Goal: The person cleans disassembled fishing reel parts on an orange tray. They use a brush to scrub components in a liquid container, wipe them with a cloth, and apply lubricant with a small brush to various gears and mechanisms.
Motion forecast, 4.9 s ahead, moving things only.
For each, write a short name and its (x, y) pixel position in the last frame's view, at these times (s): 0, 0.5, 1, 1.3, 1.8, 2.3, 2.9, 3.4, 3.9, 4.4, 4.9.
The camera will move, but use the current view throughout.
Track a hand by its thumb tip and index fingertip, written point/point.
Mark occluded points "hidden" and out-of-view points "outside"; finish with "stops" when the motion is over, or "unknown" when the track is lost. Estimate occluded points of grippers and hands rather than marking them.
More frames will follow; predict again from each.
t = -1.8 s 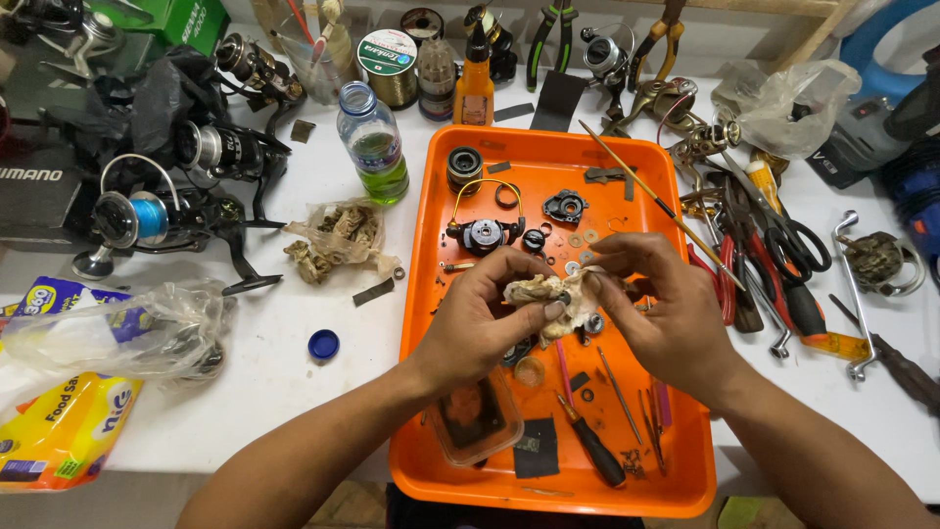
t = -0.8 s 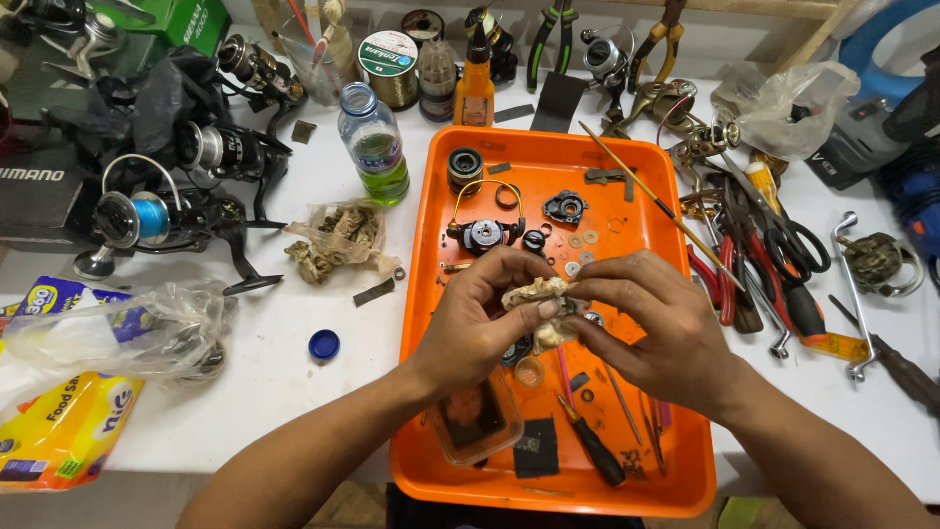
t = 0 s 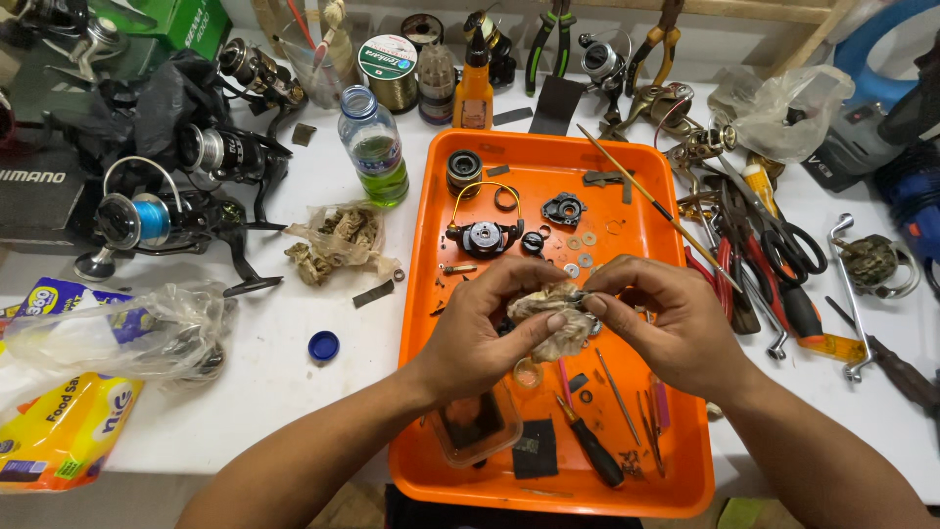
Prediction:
stained white cloth: (555, 322) (561, 332) (564, 333) (556, 304) (574, 297) (583, 303) (594, 304) (601, 304) (607, 292) (612, 313) (612, 321)
small dark metal reel part: (577, 298) (567, 291) (563, 292) (542, 278) (536, 274) (550, 288) (553, 295) (550, 302) (558, 285) (564, 301) (562, 299)
left hand: (562, 318)/(559, 270) (560, 323)/(556, 272) (561, 301)/(570, 284) (528, 275)/(544, 260) (524, 275)/(535, 261) (542, 283)/(553, 271) (539, 289)/(551, 282) (538, 295)/(554, 283) (549, 288)/(557, 269) (563, 305)/(562, 282) (557, 308)/(557, 286)
right hand: (588, 300)/(581, 298) (579, 292)/(574, 285) (571, 293)/(566, 290) (553, 311)/(555, 272) (593, 280)/(581, 262) (569, 303)/(557, 263) (570, 314)/(563, 277) (576, 318)/(580, 297) (578, 301)/(574, 284) (571, 302)/(584, 293) (570, 306)/(577, 298)

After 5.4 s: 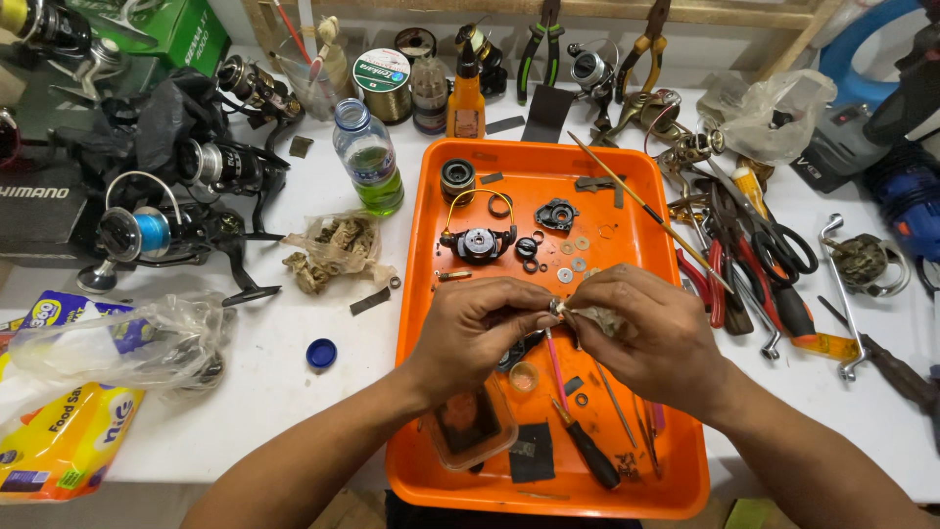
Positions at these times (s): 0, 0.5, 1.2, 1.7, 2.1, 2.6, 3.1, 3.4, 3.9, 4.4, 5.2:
stained white cloth: (602, 320) (600, 324) (654, 262) (637, 304) (620, 345) (693, 339) (694, 337) (659, 328) stops
small dark metal reel part: (555, 307) (557, 313) (557, 319) (557, 320) (560, 321) (550, 313) (539, 310) (514, 281) (492, 275) (516, 296) (470, 242)
left hand: (553, 317)/(556, 303) (552, 319)/(559, 312) (544, 327)/(553, 312) (545, 329)/(551, 314) (547, 331)/(553, 318) (534, 321)/(551, 311) (530, 322)/(535, 310) (515, 294)/(507, 279) (492, 281)/(491, 272) (514, 298)/(523, 290) (466, 253)/(468, 242)
right hand: (571, 311)/(569, 301) (567, 318)/(566, 309) (624, 267)/(631, 253) (605, 319)/(611, 295) (598, 362)/(595, 342) (673, 299)/(691, 314) (687, 296)/(700, 300) (620, 315)/(636, 299) (558, 347)/(549, 320) (562, 338)/(552, 328) (498, 471)/(411, 377)

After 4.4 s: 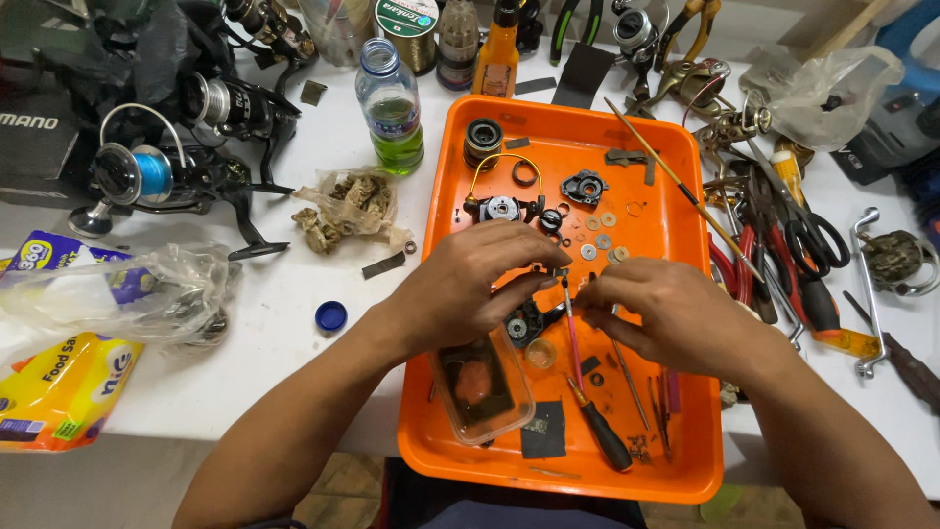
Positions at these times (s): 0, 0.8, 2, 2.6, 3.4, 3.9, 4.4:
small dark metal reel part: (557, 272) (517, 209) (343, 130) (386, 162) (361, 140) (344, 130) (354, 111)
clear plastic container of dark liquid: (482, 385) (476, 389) (354, 302) (382, 293) (332, 348) (341, 325) (341, 325)
left hand: (554, 273)/(565, 265) (511, 221)/(514, 208) (347, 147)/(338, 114) (394, 174)/(388, 142) (364, 154)/(359, 128) (350, 145)/(343, 117) (355, 125)/(349, 102)
right hand: (591, 319)/(582, 307) (517, 449)/(433, 348) (366, 370)/(342, 259) (373, 336)/(357, 250) (320, 406)/(312, 299) (425, 220)/(415, 224) (393, 236)/(394, 229)

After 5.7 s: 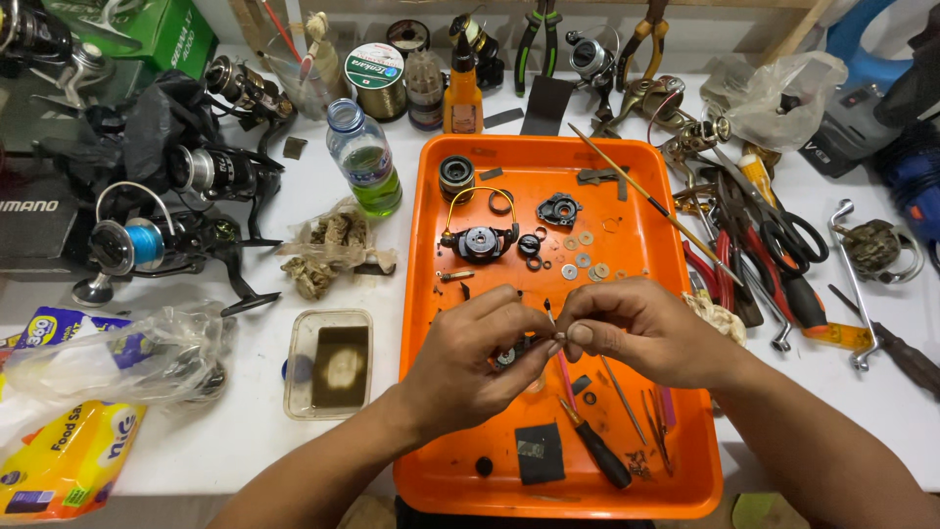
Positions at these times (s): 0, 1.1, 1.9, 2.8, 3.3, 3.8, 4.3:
small dark metal reel part: (558, 336) (558, 370) hidden hidden (545, 296) (552, 302) (536, 283)
left hand: (556, 341)/(550, 335) (554, 368)/(546, 362) (341, 226)/(339, 177) (542, 283)/(556, 213) (539, 292)/(542, 278) (549, 311)/(549, 292) (535, 296)/(530, 274)
right hand: (569, 332)/(565, 347) (569, 364)/(557, 365) (380, 295)/(387, 273) (546, 315)/(554, 292) (558, 307)/(553, 295) (565, 306)/(557, 297) (578, 315)/(568, 302)

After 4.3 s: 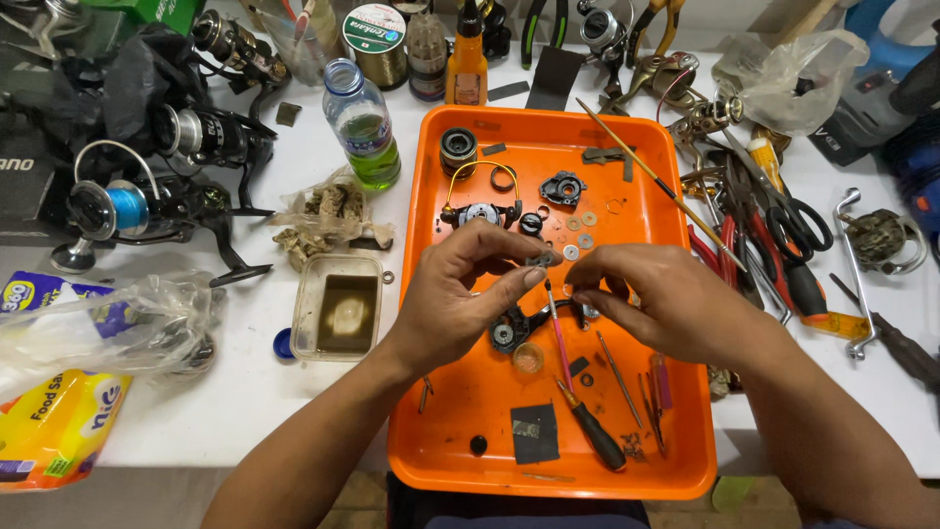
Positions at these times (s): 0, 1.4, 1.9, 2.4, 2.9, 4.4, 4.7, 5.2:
small dark metal reel part: (543, 260) (524, 260) hidden hidden hidden hidden (532, 349) (544, 358)
small pink-handled brush: (558, 338) (627, 323) (559, 351) (558, 349) (559, 348) (625, 332) (657, 334) (642, 343)
left hand: (542, 273)/(537, 251) (522, 270)/(519, 257) (489, 384)/(490, 372) (489, 409)/(486, 395) (489, 410)/(487, 393) (521, 366)/(527, 358) (529, 365)/(546, 335) (539, 377)/(563, 305)
right hand: (583, 296)/(574, 282) (634, 333)/(629, 321) (581, 357)/(568, 350) (572, 362)/(565, 350) (576, 352)/(569, 350) (662, 330)/(657, 319) (712, 328)/(703, 322) (682, 341)/(676, 333)

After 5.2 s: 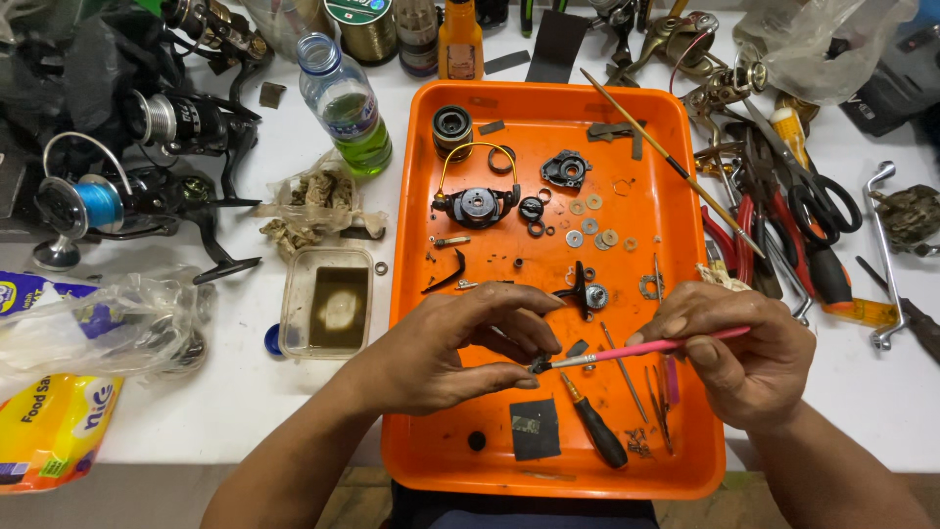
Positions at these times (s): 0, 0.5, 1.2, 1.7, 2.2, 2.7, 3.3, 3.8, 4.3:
small pink-handled brush: (646, 348) (640, 353) (631, 361) (625, 367) (624, 374) (625, 371) (628, 372) (621, 377) (620, 378)
left hand: (534, 383)/(560, 306) (530, 383)/(556, 307) (523, 383)/(545, 300) (521, 380)/(542, 297) (519, 366)/(521, 316) (524, 369)/(512, 353) (525, 365)/(520, 346) stops
right hand: (692, 343)/(686, 334) (689, 350)/(682, 341) (708, 365)/(697, 348) (699, 380)/(691, 363) (706, 393)/(687, 385) (696, 384)/(692, 383) (694, 393)/(693, 382) (696, 413)/(682, 393) (694, 411)/(683, 392)

